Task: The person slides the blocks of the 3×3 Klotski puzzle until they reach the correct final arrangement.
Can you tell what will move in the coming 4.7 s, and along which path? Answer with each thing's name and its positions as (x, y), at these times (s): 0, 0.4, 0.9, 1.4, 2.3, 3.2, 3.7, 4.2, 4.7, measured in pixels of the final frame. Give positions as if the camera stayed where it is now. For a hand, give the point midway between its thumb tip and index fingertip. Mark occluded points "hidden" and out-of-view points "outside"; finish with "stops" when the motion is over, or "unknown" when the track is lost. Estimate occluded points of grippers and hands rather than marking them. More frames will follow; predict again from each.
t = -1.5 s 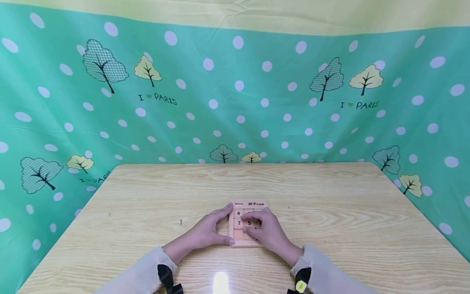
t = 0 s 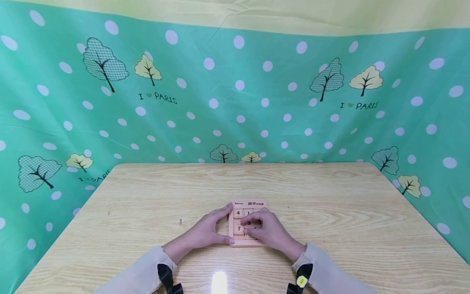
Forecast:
pink number 4 tile: (238, 213) (238, 213) (238, 213) (238, 213) (238, 213) (239, 213) (239, 221) stops
right hand: (240, 230) (240, 233) (240, 230) (244, 221) (242, 216) (240, 216) (240, 222) (240, 224) (248, 216)

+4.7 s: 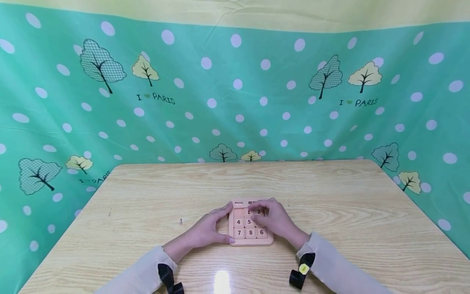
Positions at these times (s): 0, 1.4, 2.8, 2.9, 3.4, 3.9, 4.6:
pink number 1 tile: (249, 212) (249, 212) (240, 212) stops
right hand: (247, 215) (248, 213) (242, 213) (241, 213) (241, 213) (253, 212) (261, 213)

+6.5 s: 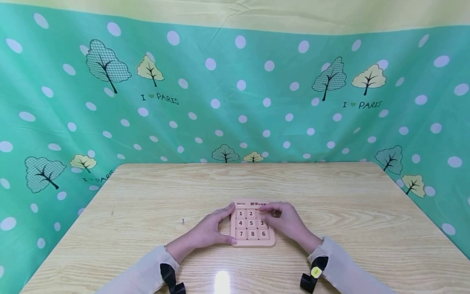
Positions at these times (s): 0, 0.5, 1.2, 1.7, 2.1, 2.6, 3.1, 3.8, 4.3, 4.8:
pink number 3 tile: (262, 223) (262, 223) (262, 221) (261, 216) stops
right hand: (258, 216) (260, 223) (259, 223) (259, 217) (259, 214) (259, 214) (262, 222) (263, 231) stops

